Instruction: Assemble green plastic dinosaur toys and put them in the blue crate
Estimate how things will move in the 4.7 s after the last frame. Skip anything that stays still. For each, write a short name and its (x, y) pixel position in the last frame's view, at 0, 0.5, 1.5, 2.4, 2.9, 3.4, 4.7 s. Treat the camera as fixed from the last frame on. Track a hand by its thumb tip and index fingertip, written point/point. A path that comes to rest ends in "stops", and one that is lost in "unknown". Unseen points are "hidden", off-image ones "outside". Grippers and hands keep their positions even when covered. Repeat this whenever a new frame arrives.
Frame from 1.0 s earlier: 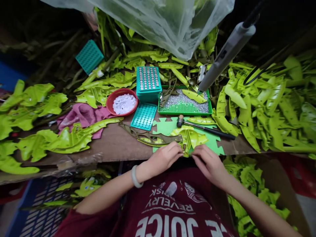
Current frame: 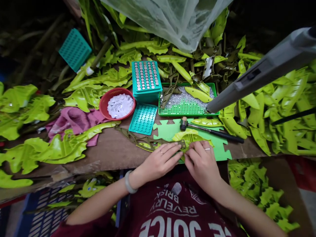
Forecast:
left hand: (176, 161)/(182, 154) (173, 159)/(183, 153) (179, 164)/(188, 157) (186, 166)/(188, 156) (179, 164)/(186, 156) (179, 165)/(185, 158) (180, 167)/(189, 160)
right hand: (186, 152)/(186, 157) (186, 155)/(185, 160) (197, 161)/(192, 160) (192, 162)/(189, 164) (193, 160)/(191, 163) (192, 160)/(188, 160) (193, 161)/(193, 163)

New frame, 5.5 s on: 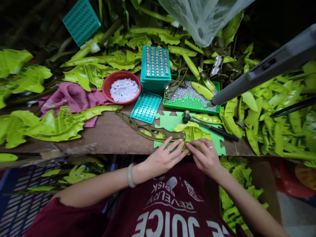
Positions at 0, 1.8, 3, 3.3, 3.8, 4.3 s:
green dinosaur shell with painted eye: hidden hidden (178, 141) (177, 141) (179, 142) (194, 134)
long olive plastic blade: (150, 131) (135, 130) (141, 127) (139, 127) (141, 126) (120, 126)
right hand: (195, 151)/(185, 144) outside (171, 140)/(163, 132) (169, 141)/(162, 132) (170, 141)/(163, 131) (178, 142)/(174, 130)

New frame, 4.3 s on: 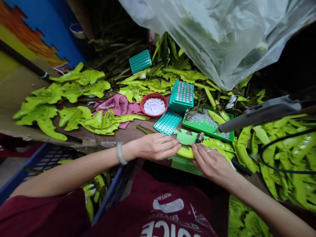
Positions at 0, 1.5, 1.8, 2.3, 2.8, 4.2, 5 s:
green dinosaur shell with painted eye: (210, 151) (202, 149) (202, 149) (202, 149) (207, 148) (198, 149) (198, 148)
long olive plastic blade: (151, 132) (165, 142) (165, 142) (165, 142) (165, 142) (154, 140) (152, 139)
grey electric screwdriver: (262, 115) (287, 100) (264, 107) (262, 108) (246, 107) (253, 135) (250, 105)
small curved green plastic cover: (217, 118) (223, 119) (219, 116) (218, 114) (214, 111) stops
left hand: (172, 152)/(181, 150) (213, 128)/(216, 120) (212, 124)/(220, 113) (211, 120)/(221, 110) (205, 146)/(203, 141) (180, 153)/(194, 148) (181, 155)/(194, 148)
right hand: (193, 157)/(192, 145) (241, 109)/(255, 100) (236, 108)/(243, 105) (234, 107)/(240, 104) (223, 107)/(227, 106) (239, 132)/(245, 120) (232, 110)/(235, 103)

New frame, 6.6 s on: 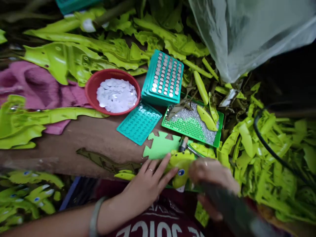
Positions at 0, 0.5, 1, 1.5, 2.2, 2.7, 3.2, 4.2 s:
long olive plastic blade: (111, 165) (101, 173) (129, 172) stops
small black-handled hammer: (195, 151) (195, 151) (207, 162) (234, 143) (242, 157) stops
left hand: (159, 179)/(177, 168) (169, 179)/(180, 163) (241, 141)/(234, 124) (261, 146)/(252, 131) (315, 175)/(304, 161) (295, 171)/(286, 154) (202, 120)/(203, 119) (192, 114)/(195, 117)
right hand: (205, 193)/(200, 177) (290, 143)/(280, 139) (211, 168)/(210, 162) (239, 162)/(242, 155) (240, 165)/(236, 159) (228, 138)/(219, 138) (243, 124)/(234, 115) (197, 119)/(193, 117)

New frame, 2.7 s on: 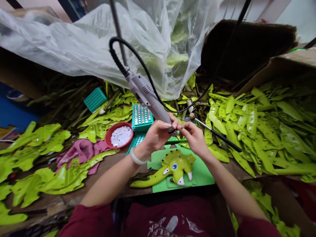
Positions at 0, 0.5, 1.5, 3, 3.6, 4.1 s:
long olive plastic blade: (140, 176) (140, 176) (140, 176) (139, 174) (124, 175) (127, 176)
grey electric screwdriver: (149, 99) (179, 111) (188, 122) stops
left hand: (171, 127)/(172, 122) (170, 125)/(173, 124) (162, 125)/(166, 126) (166, 125)/(169, 126) (149, 177)/(149, 179) (152, 179)/(155, 176)
right hand: (179, 128)/(180, 131) (176, 117)/(179, 114) (172, 126)/(171, 126) (185, 162)/(177, 158) (185, 128)/(185, 127) (177, 131)/(176, 129)

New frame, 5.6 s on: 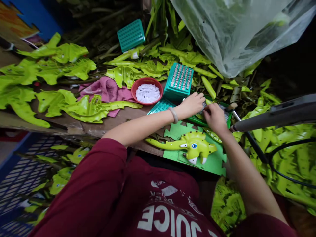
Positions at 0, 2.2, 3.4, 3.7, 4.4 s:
green dinosaur shell with painted eye: (195, 145) (191, 144) (184, 147) (192, 145) (196, 142)
long olive plastic blade: (156, 137) (146, 134) (148, 136) (145, 133) (146, 129)
grey electric screwdriver: (279, 115) (279, 115) (279, 115) (279, 115) (272, 179)
left hand: (201, 105)/(199, 106) (159, 146)/(154, 155) (145, 145)/(152, 134) (180, 162)/(187, 142) (175, 144)/(191, 141)

